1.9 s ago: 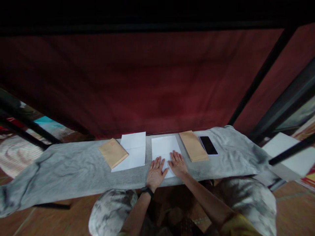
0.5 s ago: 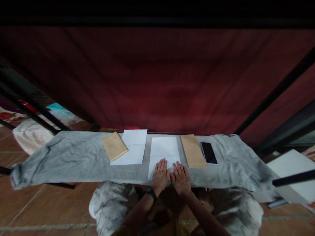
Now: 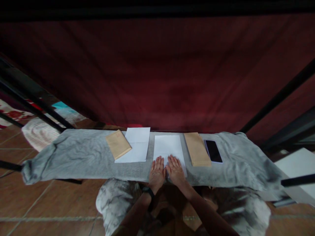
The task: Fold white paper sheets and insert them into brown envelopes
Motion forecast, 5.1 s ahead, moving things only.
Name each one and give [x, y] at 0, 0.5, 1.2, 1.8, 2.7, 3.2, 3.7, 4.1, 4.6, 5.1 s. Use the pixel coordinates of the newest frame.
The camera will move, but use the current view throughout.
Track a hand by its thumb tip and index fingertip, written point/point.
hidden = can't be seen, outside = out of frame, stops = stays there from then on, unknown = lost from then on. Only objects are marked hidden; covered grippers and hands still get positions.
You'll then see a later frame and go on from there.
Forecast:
left hand: [164, 169]/[164, 159] [163, 168]/[160, 159] [166, 163]/[164, 154] [164, 152]/[167, 145] [162, 144]/[158, 138] [164, 166]/[165, 157] [162, 171]/[160, 161] [159, 178]/[161, 168] [155, 177]/[161, 171] [157, 172]/[160, 172]
right hand: [169, 167]/[169, 159] [176, 167]/[178, 158] [175, 167]/[178, 158] [167, 148]/[166, 143] [174, 143]/[176, 138] [170, 163]/[171, 155] [176, 169]/[178, 160] [177, 172]/[179, 162] [180, 176]/[179, 166] [195, 175]/[194, 165]

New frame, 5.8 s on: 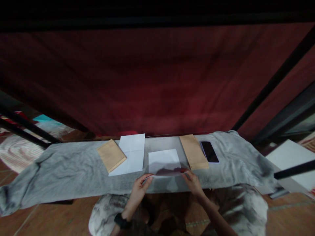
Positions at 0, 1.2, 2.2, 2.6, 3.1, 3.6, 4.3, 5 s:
left hand: [152, 177]/[154, 176] [163, 170]/[165, 161] [169, 167]/[168, 158] [169, 166]/[169, 157] [169, 180]/[171, 169] [170, 187]/[171, 177] [171, 189]/[172, 178] [170, 170]/[170, 161]
right hand: [184, 175]/[182, 171] [171, 171]/[169, 163] [174, 169]/[176, 159] [174, 168]/[176, 160] [175, 169]/[176, 160] [165, 168]/[164, 161] [168, 168]/[167, 161] [173, 176]/[171, 168]

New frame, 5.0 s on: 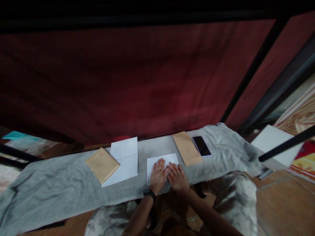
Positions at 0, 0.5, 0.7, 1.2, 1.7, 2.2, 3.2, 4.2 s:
left hand: [165, 170]/[165, 162] [154, 172]/[149, 164] [153, 173]/[148, 166] [153, 174]/[148, 166] [152, 174]/[148, 166] [153, 174]/[148, 165] [152, 169]/[149, 165] [152, 174]/[148, 163]
right hand: [169, 176]/[167, 168] [169, 176]/[167, 167] [168, 176]/[167, 167] [160, 168]/[159, 161] [169, 165]/[171, 156] [168, 174]/[171, 163] [166, 181]/[167, 170] [165, 181]/[162, 186]

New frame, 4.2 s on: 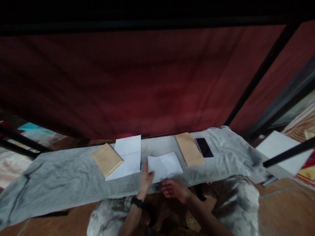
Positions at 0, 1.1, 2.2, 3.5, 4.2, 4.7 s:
left hand: [154, 172]/[150, 161] [157, 168]/[153, 160] [160, 167]/[158, 159] [161, 168]/[159, 160] [159, 168]/[157, 160] [157, 168]/[152, 161]
right hand: [167, 178]/[164, 183] [168, 166]/[169, 158] [170, 167]/[171, 158] [170, 167]/[172, 158] [165, 165]/[166, 157] [172, 167]/[175, 157]

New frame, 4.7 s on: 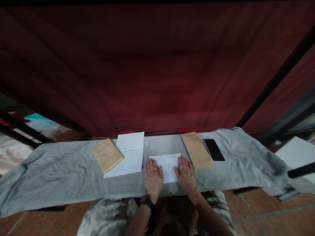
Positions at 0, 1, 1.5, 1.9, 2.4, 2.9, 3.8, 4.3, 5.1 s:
left hand: [160, 169]/[155, 160] [160, 169]/[159, 159] [161, 169]/[159, 159] [165, 169]/[159, 159] [157, 175]/[153, 165] [177, 176]/[174, 165] [162, 170]/[158, 160] stops
right hand: [176, 169]/[180, 158] [164, 167]/[164, 159] [169, 167]/[172, 158] [175, 172]/[179, 161] [181, 176]/[184, 165] [182, 176]/[184, 165] [182, 176]/[184, 164] [164, 167]/[164, 159] [173, 171]/[176, 161]

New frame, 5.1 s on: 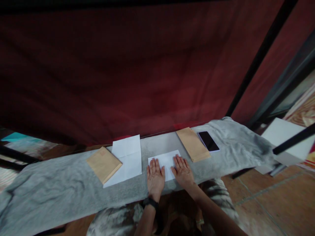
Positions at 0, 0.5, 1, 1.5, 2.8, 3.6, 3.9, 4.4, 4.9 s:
left hand: [162, 169]/[157, 160] [161, 171]/[156, 162] [158, 184]/[155, 173] [150, 189]/[159, 178] [155, 172]/[151, 162] [169, 172]/[169, 162] [169, 164]/[168, 155] [170, 172]/[169, 161] [170, 186]/[173, 175]
right hand: [173, 168]/[174, 157] [178, 172]/[179, 161] [180, 174]/[182, 163] [182, 177]/[182, 165] [184, 164]/[182, 162] [175, 175]/[171, 168] [174, 178]/[170, 171] [178, 176]/[171, 169] [178, 176]/[172, 169]

